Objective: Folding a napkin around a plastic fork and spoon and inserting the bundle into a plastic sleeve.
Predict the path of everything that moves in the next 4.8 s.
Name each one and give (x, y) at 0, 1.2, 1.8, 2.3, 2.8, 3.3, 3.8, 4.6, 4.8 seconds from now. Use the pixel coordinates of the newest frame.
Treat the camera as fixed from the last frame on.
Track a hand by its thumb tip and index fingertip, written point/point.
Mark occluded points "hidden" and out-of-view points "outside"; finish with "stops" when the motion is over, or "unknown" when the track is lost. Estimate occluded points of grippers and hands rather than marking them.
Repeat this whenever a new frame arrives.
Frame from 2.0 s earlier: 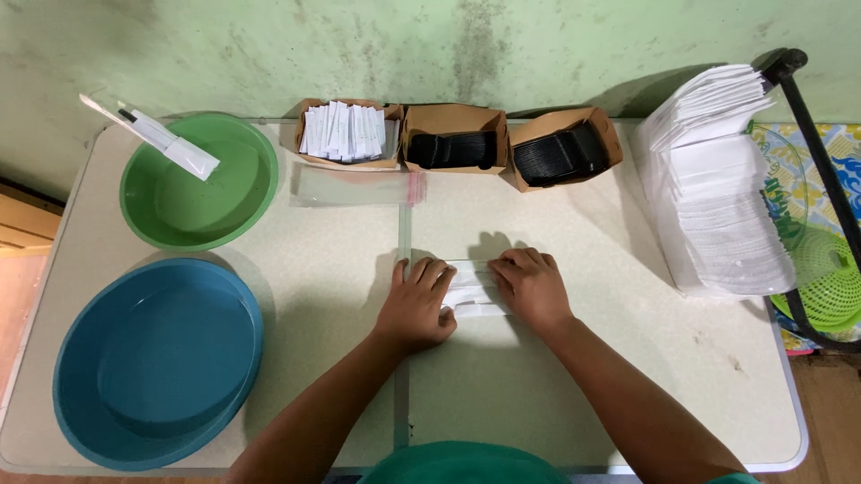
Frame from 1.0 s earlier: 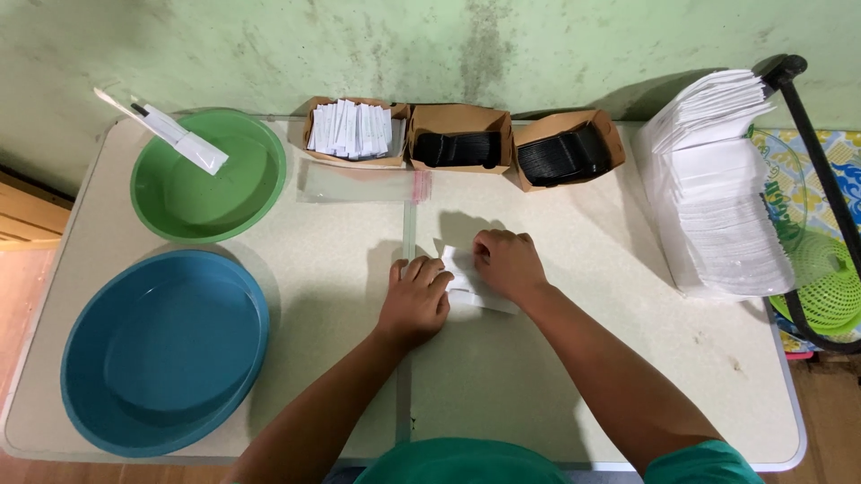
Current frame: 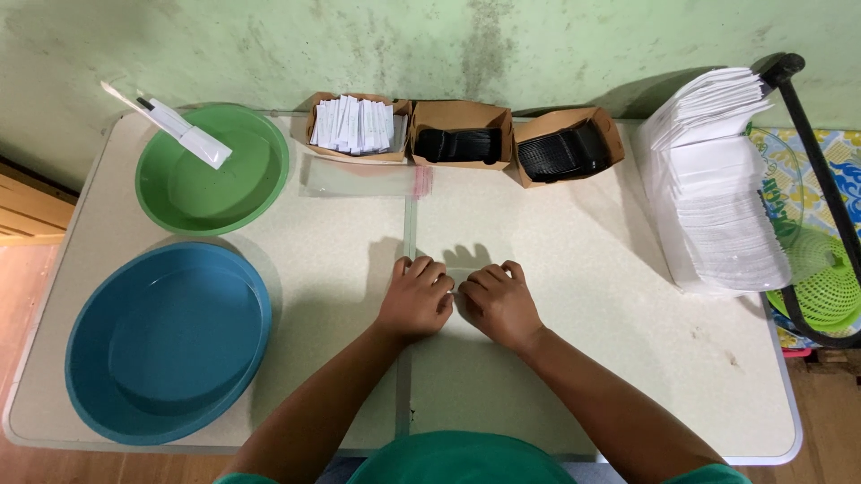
white paper napkin: (456, 288) (517, 309) (513, 313) (495, 321) (495, 319) (509, 272) (444, 286) stops
left hand: (446, 295)/(446, 289) (458, 303)/(466, 299) (469, 319)/(474, 314) (482, 308)/(479, 303) (489, 305)/(482, 308) (489, 334)/(481, 310) (429, 265)/(439, 266) stops
right hand: (469, 293)/(465, 291) (562, 339)/(581, 298) (530, 330)/(541, 274) (504, 323)/(500, 313) (507, 297)/(499, 295) (525, 253)/(526, 250) (458, 221)/(455, 220) (444, 128)/(444, 123) (451, 111)/(452, 108)

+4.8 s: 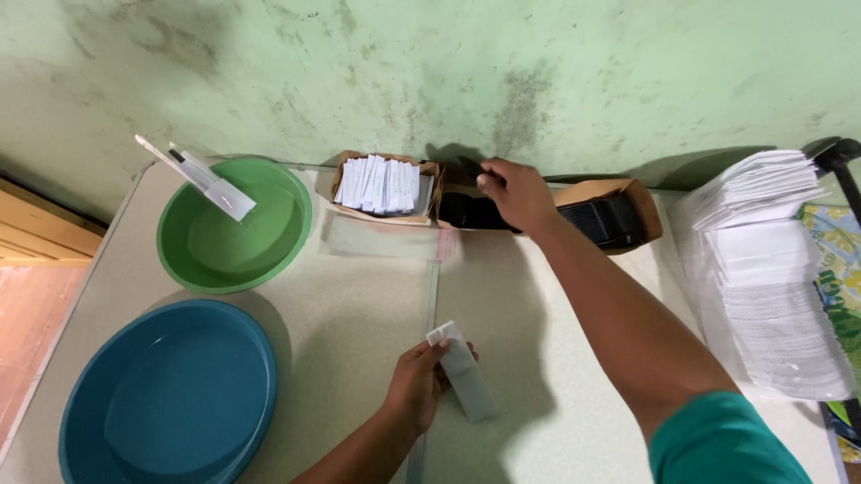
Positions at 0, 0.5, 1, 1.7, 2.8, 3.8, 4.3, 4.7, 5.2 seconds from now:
white paper napkin: (463, 371) (455, 315) (490, 344) (517, 376) (492, 377) (484, 387) (476, 344) (475, 339) (484, 350)
black plastic spoon: (484, 171) (506, 350) (523, 373) (547, 400) (534, 421) (519, 436) (525, 396) (527, 391) (532, 406)
black plastic fork: hidden hidden hidden hidden hidden hidden (594, 370) (612, 396) (554, 400)
left hand: (445, 340)/(456, 337) (434, 298)/(449, 286) (480, 334)/(496, 315) (517, 388)/(528, 374) (464, 363)/(469, 361) (455, 368)/(463, 365) (442, 329)/(460, 321) (445, 326)/(461, 318) (458, 346)/(478, 323)
right hand: (481, 179)/(482, 175) (522, 359)/(517, 349) (532, 387)/(544, 364) (540, 406)/(544, 368) (526, 332)/(521, 323) (647, 235)/(638, 244) (643, 334)/(628, 331) (667, 389)/(669, 380) (565, 417)/(562, 400)

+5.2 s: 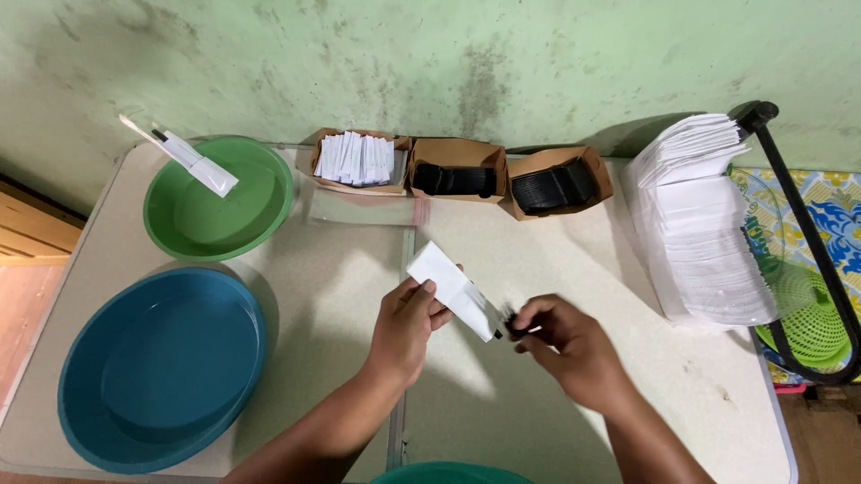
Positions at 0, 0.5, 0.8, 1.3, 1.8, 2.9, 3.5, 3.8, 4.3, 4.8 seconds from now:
white paper napkin: (453, 289) (453, 288) (455, 290) (465, 300) (466, 303) (539, 341) (532, 343) (504, 323) (463, 293) (485, 356)
black plastic fork: (515, 327) (498, 339) (487, 330) (488, 327) (487, 327) (552, 382) (544, 382) (529, 353) hidden hidden
clear plastic sleeve: hidden hidden hidden hidden hidden (365, 210) (370, 209) (393, 236) (435, 276) (448, 295)
left hand: (430, 285)/(449, 267) (444, 294)/(465, 279) (446, 297)/(466, 280) (463, 310)/(478, 292) (466, 311)/(481, 295) (383, 233)/(388, 217) (378, 226)/(385, 234) (394, 242)/(402, 245) (422, 286)/(418, 266) (430, 275)/(451, 266)
right hand: (525, 341)/(521, 325) (496, 346)/(503, 310) (493, 345)/(498, 302) (490, 342)/(508, 307) (485, 336)/(505, 318) (542, 330)/(538, 330) (536, 334)/(530, 330) (505, 316)/(508, 306) (473, 287)/(471, 284) (499, 351)/(497, 342)

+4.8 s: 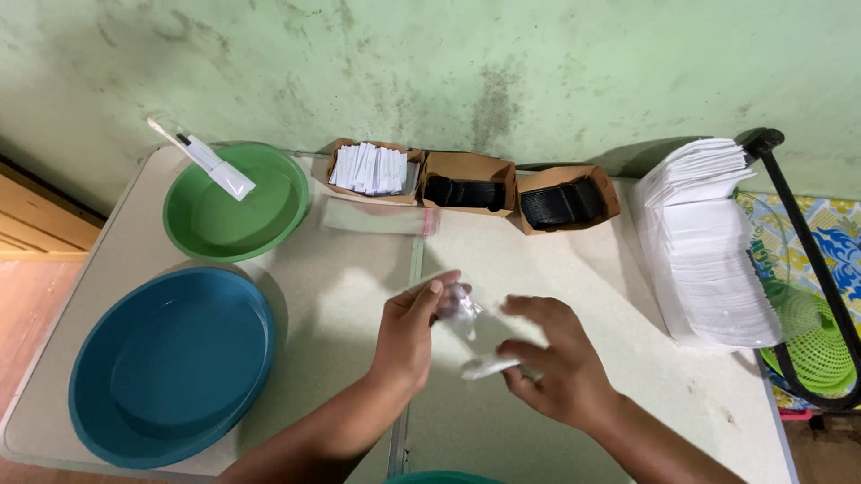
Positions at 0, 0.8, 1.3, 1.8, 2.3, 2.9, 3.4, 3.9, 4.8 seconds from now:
white paper napkin: (490, 366) (512, 353) (512, 351) (500, 339) (477, 316) (474, 320) (470, 309) (466, 324) (478, 329)
black plastic fork: hidden (527, 400) (530, 393) (514, 372) (488, 342) (489, 336) (492, 331) (493, 343) hidden
clear plastic sleeve: (455, 304) (470, 305) (476, 307) (468, 306) (422, 281) (410, 270) (442, 279) (415, 270) (478, 326)
left hand: (438, 283)/(458, 276) (480, 314)/(491, 291) (491, 318)/(506, 302) (491, 321)/(499, 288) (461, 293)/(451, 256) (454, 286)/(452, 236) (489, 309)/(482, 261) (432, 276)/(452, 252) (512, 332)/(495, 296)
right hand: (503, 361)/(502, 352) (510, 336)/(502, 327) (508, 338)/(509, 335) (505, 342)/(508, 318) (500, 382)/(498, 350) (508, 360)/(501, 353) (507, 352)/(501, 344) (508, 359)/(502, 348) (495, 336)/(483, 310)

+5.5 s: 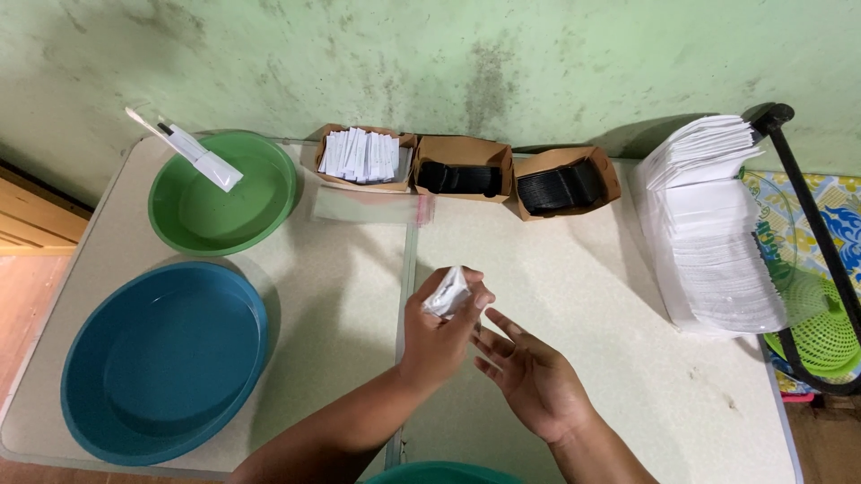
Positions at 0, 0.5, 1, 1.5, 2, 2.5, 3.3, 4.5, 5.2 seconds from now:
white paper napkin: (449, 294) (417, 277) (367, 273) (370, 278) (371, 278) (372, 279) (383, 272) (469, 345) (474, 346)
black plastic spoon: hidden hidden (412, 274) (412, 284) (412, 286) (413, 287) (432, 277) hidden hidden
black plastic fork: hidden (444, 292) (396, 270) (395, 280) (395, 280) (396, 280) (408, 270) (503, 361) (510, 365)
clear plastic sleeve: (449, 294) (428, 282) (386, 273) (388, 280) (387, 280) (389, 281) (403, 272) (503, 357) (511, 359)
white paper-wrapped toothpick: hidden hidden hidden hidden (382, 144) (380, 150) (511, 255) (500, 349) (504, 354)
left hand: (483, 295)/(481, 282) (409, 271)/(417, 244) (362, 275)/(365, 256) (365, 279)/(367, 262) (366, 278)/(368, 261) (366, 277)/(369, 261) (371, 276)/(379, 251) (460, 352)/(477, 327) (466, 351)/(484, 329)
right hand: (510, 329)/(487, 311) (467, 310)/(467, 298) (442, 223)/(426, 202) (392, 172)/(400, 179) (393, 159)/(401, 170) (388, 169)/(394, 160) (539, 264)/(534, 269) (528, 360)/(539, 333) (533, 373)/(533, 338)

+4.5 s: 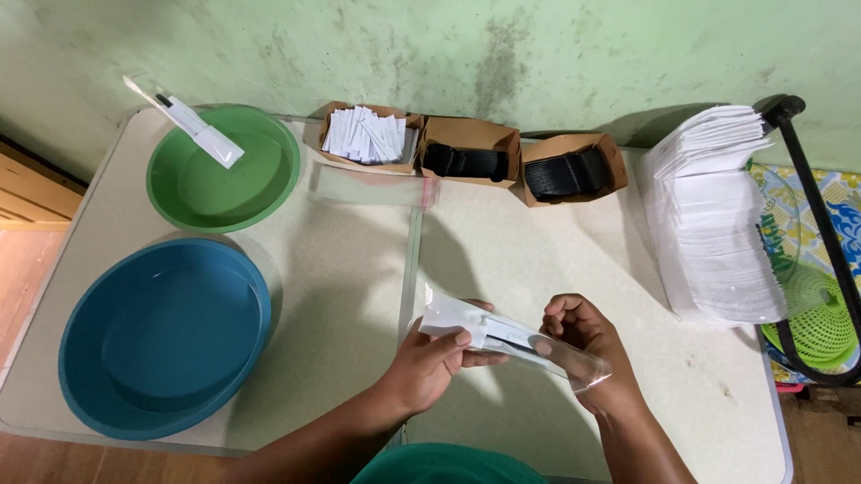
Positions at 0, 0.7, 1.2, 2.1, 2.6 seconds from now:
white paper napkin: (478, 328) (482, 329) (482, 333) (487, 365) (229, 161)
black plastic fork: (511, 344) (518, 348) (516, 352) (514, 355) (199, 118)
clear plastic sleeve: (511, 340) (519, 342) (518, 347) (506, 361) (219, 148)
white paper-wrapped toothpick: (509, 332) (513, 337) (514, 340) (494, 355) (218, 145)
left hand: (470, 334)/(486, 310) (476, 333)/(492, 312) (478, 340)/(495, 320) (460, 371)/(480, 340) (237, 175)/(229, 168)
right hand: (535, 344)/(546, 317) (542, 356)/(542, 323) (541, 359)/(542, 328) (538, 351)/(526, 320) (579, 337)/(572, 324)

